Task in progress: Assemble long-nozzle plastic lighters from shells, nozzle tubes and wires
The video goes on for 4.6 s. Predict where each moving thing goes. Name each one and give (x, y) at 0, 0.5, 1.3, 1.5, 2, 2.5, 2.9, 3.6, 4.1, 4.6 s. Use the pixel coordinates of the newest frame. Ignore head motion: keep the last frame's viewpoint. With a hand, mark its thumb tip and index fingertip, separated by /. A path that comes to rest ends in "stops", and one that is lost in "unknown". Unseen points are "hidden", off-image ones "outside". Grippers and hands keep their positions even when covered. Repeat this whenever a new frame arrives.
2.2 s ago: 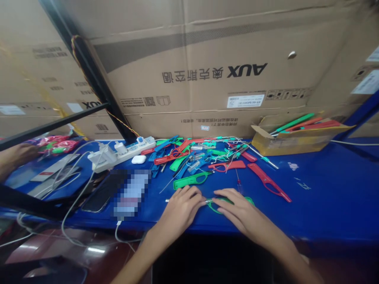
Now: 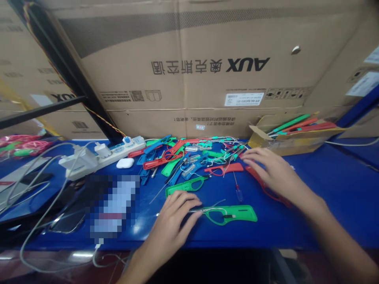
small teal plastic trigger: hidden hidden (216, 165) (216, 223) (204, 221) (215, 212) (218, 213) (215, 210) (218, 211) (219, 210)
left hand: (199, 213)/(203, 207) (199, 213)/(204, 210) (195, 213)/(200, 200) (204, 231)/(208, 215) (209, 233)/(209, 217) (208, 212)/(214, 211) (213, 210)/(214, 213) (211, 210)/(213, 212) (216, 207)/(214, 214) (218, 208)/(216, 212)
right hand: (245, 161)/(238, 160) (218, 149)/(219, 144) (212, 156)/(208, 154) (212, 205)/(208, 198) (244, 222)/(236, 215) (240, 224)/(231, 217) (239, 224)/(229, 217) (240, 221)/(229, 218) stops

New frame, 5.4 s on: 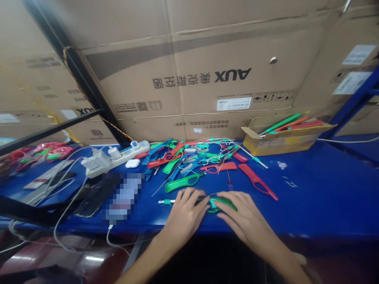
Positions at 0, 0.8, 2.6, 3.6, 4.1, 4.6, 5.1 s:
green lighter shell with metal nozzle tube: (222, 204) (218, 203) (215, 201) stops
tiny white plastic fitting: hidden hidden (282, 166) (282, 166) (283, 166) (251, 156) (207, 150)
left hand: (208, 206)/(211, 199) (197, 201)/(198, 202) (189, 152)/(190, 156) (191, 143)/(192, 142) (190, 143)/(190, 142) (198, 149)/(198, 146) (207, 156)/(207, 154)

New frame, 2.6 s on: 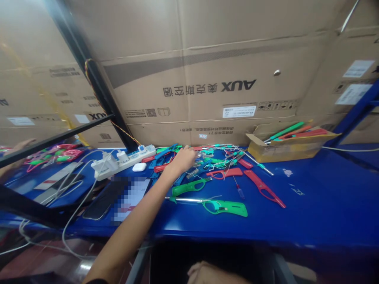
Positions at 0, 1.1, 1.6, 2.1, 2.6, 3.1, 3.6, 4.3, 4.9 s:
clear plastic gas tank: hidden hidden hidden hidden (210, 158) (212, 159) (213, 160) (213, 161) (221, 181)
tiny white plastic fitting: (288, 173) (288, 173) (289, 174) (260, 163) (217, 156) (215, 160) (215, 161) (214, 161) hidden
left hand: (195, 157)/(196, 161) (198, 149)/(198, 148) (196, 149)/(197, 148) (205, 155)/(204, 151) (214, 162)/(214, 160) (214, 161)/(213, 159) (215, 161)/(213, 162) (215, 162)/(214, 162) (219, 161)/(228, 156)

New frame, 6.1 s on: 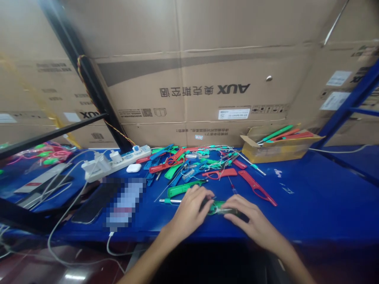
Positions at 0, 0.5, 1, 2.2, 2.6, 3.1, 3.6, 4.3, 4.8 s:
left hand: (212, 202)/(215, 201) (214, 203)/(217, 205) (215, 204)/(217, 206) (217, 204)/(218, 208) (217, 203)/(219, 204) (217, 206)/(218, 208) (215, 205)/(218, 208) (205, 215)/(206, 199) (206, 214)/(208, 204)
right hand: (226, 215)/(220, 212) (228, 208)/(224, 205) (227, 207)/(223, 205) (228, 212)/(218, 204) (230, 208)/(222, 203) (229, 210)/(221, 208) (228, 210)/(219, 204) (229, 204)/(224, 202) (229, 205)/(224, 204)

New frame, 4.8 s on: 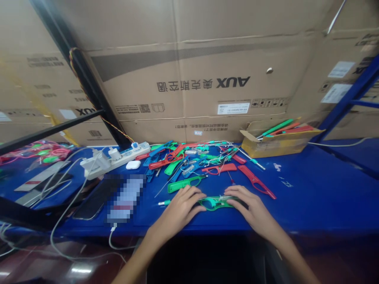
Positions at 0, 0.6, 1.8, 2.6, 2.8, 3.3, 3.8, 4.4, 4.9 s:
green lighter shell half: (184, 184) (184, 184) (184, 184) (184, 184) (184, 184) (186, 184) (223, 182) (220, 201) (219, 202)
left hand: (206, 209)/(208, 199) (205, 208)/(208, 198) (204, 207)/(207, 199) (205, 207)/(206, 202) (205, 206)/(206, 201) (202, 197)/(199, 190) (224, 240)/(224, 199) (199, 197)/(200, 183) (200, 199)/(203, 196)
right hand: (229, 199)/(224, 198) (229, 200)/(221, 199) (226, 208)/(216, 203) (226, 209)/(216, 203) (225, 208)/(217, 202) (224, 209)/(218, 198) (217, 222)/(217, 195) (232, 203)/(226, 195) (229, 203)/(223, 197)

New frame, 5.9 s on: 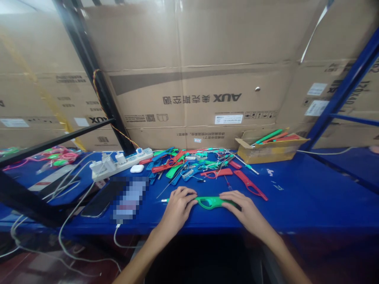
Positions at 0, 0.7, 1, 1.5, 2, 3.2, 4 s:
green lighter shell half: (216, 202) (214, 203) (214, 203) (215, 184) stops
green lighter shell half: (172, 172) (172, 172) (172, 172) hidden hidden (208, 192) (214, 203)
left hand: (198, 199)/(201, 199) (205, 209)/(206, 199) (205, 211)/(207, 199) (181, 169)/(179, 169) (181, 169)/(178, 165) (193, 193)/(191, 179) (197, 204)/(198, 198)
right hand: (222, 203)/(218, 201) (220, 209)/(216, 201) (220, 207)/(217, 200) (224, 189)/(221, 179) (226, 192)/(222, 184) (224, 202)/(217, 192) (227, 208)/(220, 202)

